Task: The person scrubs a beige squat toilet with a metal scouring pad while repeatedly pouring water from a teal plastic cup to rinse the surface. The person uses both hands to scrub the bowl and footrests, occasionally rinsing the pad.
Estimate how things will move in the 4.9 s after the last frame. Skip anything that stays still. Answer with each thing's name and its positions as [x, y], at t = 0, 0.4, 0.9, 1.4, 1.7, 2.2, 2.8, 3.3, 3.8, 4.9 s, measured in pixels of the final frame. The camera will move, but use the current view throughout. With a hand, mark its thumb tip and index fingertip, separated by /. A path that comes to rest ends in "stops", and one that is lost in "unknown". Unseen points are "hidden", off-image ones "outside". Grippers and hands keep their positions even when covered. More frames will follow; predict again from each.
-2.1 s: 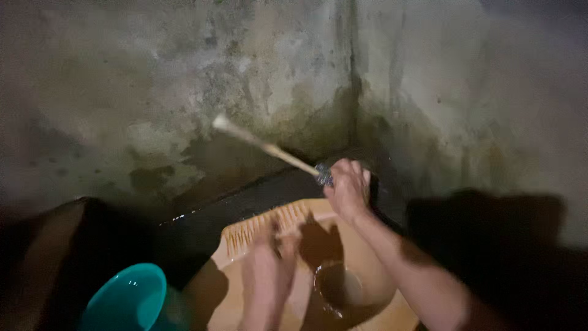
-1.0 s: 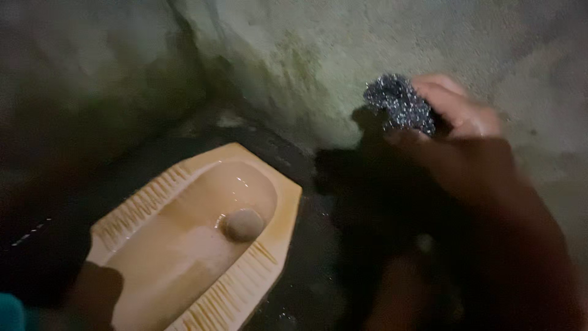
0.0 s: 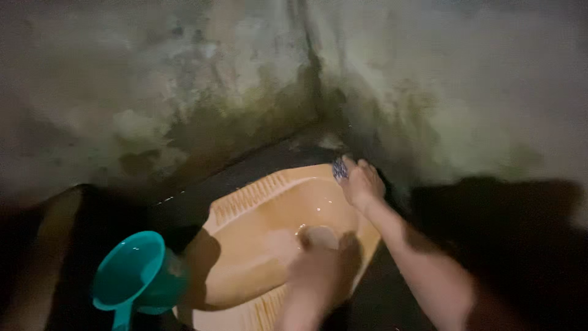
metal scouring pad: [340, 169] [322, 176] [320, 174] [302, 180] [323, 177] [228, 237] [259, 284] [258, 318] [260, 309] [245, 283]
teal plastic water dipper: [136, 276] [132, 286] [119, 290] [124, 279] [124, 279] [124, 279] [124, 279] [124, 279] [135, 279] [182, 289]
left hand: [329, 238]/[321, 232] [130, 315]/[93, 303] outside/[89, 311] [178, 290]/[143, 283] [229, 296]/[222, 277] [218, 292]/[190, 279] [205, 280]/[192, 267] [116, 276]/[98, 272] [128, 313]/[140, 322] outside
right hand: [342, 184]/[345, 157] [329, 185]/[326, 176] [325, 181]/[326, 172] [306, 190]/[311, 183] [332, 182]/[333, 175] [236, 242]/[234, 231] [265, 279]/[255, 278] [275, 316]/[256, 317] [273, 307]/[253, 306] [242, 276]/[245, 273]

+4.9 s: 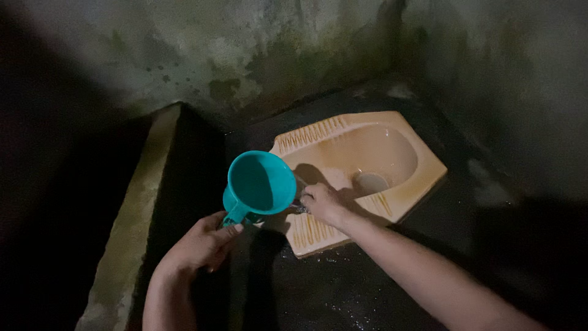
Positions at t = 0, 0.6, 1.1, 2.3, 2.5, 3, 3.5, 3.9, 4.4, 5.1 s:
metal scouring pad: [303, 206] [278, 233] [299, 191] [312, 157] [314, 155] [347, 155] [360, 152] [376, 144] [409, 147] [412, 145]
teal plastic water dipper: [258, 187] [237, 188] [216, 176] [285, 107] [282, 112] [218, 147] [216, 165] [219, 155] stops
left hand: [240, 226]/[241, 222] [218, 219]/[218, 226] [207, 201]/[210, 207] [285, 125]/[284, 131] [276, 132]/[277, 139] [218, 173]/[224, 180] [213, 188]/[219, 197] [246, 171]/[231, 158] [434, 197]/[403, 175] [433, 195]/[404, 179]
right hand: [302, 199]/[304, 199] [282, 227]/[274, 228] [306, 192]/[303, 187] [309, 151]/[311, 147] [318, 155]/[318, 150] [349, 155]/[347, 149] [365, 156]/[364, 146] [381, 147]/[381, 135] [421, 154]/[415, 149] [426, 154]/[421, 152]

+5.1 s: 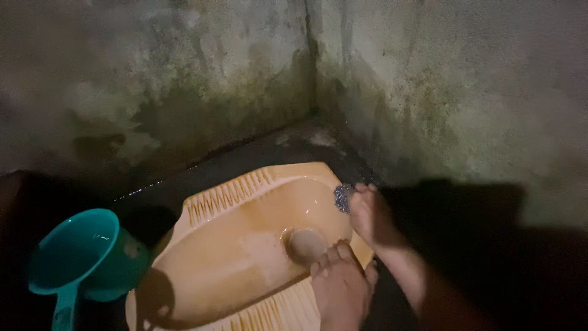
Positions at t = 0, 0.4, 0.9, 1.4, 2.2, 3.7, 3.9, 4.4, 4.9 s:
metal scouring pad: [344, 197] [325, 169] [332, 180] [347, 198] [349, 202] [354, 207] [338, 192] [342, 193] [320, 168]
left hand: [370, 263]/[339, 243] [373, 264]/[341, 245] [373, 265]/[341, 242] [374, 262]/[341, 243] [366, 257]/[340, 242] [346, 246]/[340, 255] [344, 248]/[337, 257] [342, 248]/[335, 260] [339, 247]/[334, 257]
right hand: [358, 206]/[352, 204] [340, 178]/[335, 171] [343, 189]/[341, 185] [359, 209]/[357, 203] [359, 210]/[358, 205] [364, 209]/[364, 201] [349, 197]/[345, 194] [354, 200]/[353, 196] [334, 173]/[330, 170]

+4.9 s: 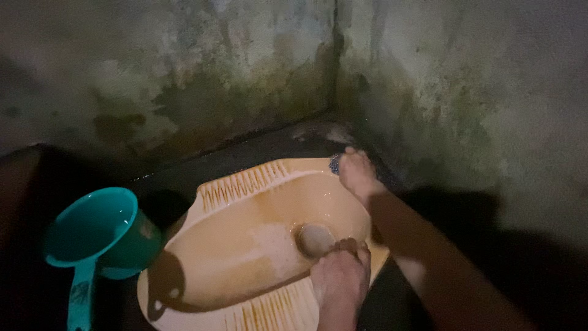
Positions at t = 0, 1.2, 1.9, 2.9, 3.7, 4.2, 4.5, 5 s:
metal scouring pad: [336, 165] [362, 200] [365, 199] [364, 196] [366, 197] [351, 180] [367, 200] [350, 178]
right hand: [351, 170]/[346, 167] [377, 218]/[369, 202] [380, 225]/[375, 208] [377, 220]/[376, 201] [375, 211]/[377, 204] [365, 189]/[363, 182] [370, 233]/[378, 206] [361, 168]/[361, 166]

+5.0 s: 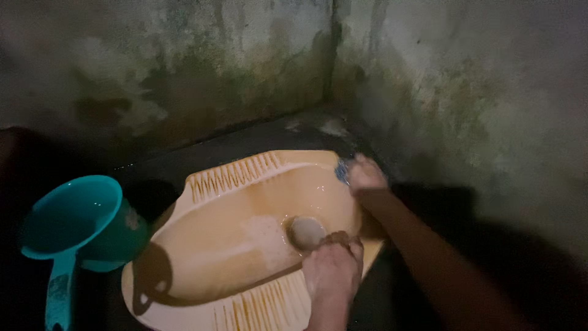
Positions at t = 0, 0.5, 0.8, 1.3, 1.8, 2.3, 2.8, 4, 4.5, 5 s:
metal scouring pad: [344, 171] [353, 155] [358, 158] [359, 151] [396, 184] [401, 174] [406, 165] [428, 164] [445, 143] [437, 141]
right hand: [355, 161]/[355, 159] [363, 165]/[355, 148] [368, 176]/[367, 172] [366, 158]/[366, 152] [400, 194]/[404, 197] [406, 192]/[410, 200] [409, 177]/[411, 185] [428, 174]/[430, 187] [448, 166]/[444, 149] [453, 164]/[448, 142]

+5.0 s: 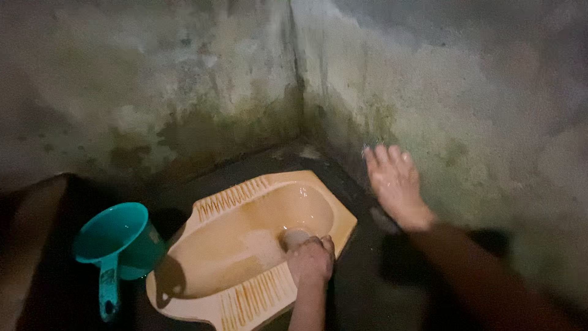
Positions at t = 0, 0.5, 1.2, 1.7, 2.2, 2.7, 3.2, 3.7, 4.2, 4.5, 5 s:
metal scouring pad: [367, 154] [378, 178] [334, 199] [336, 222] [338, 220] [322, 196] [329, 198] [322, 234] [331, 227] [314, 242] [334, 214]
left hand: [325, 236]/[316, 247] [326, 238]/[317, 249] [330, 240]/[320, 253] [303, 249]/[296, 263] [301, 251]/[293, 267] stops
right hand: [381, 169]/[375, 154] [390, 199]/[384, 183] [337, 207]/[333, 198] [342, 234]/[340, 218] [343, 235]/[340, 222] [326, 204]/[322, 193] [333, 209]/[331, 202] [332, 246]/[329, 236] [337, 237]/[330, 225] [325, 255]/[316, 238] [341, 225]/[339, 215]

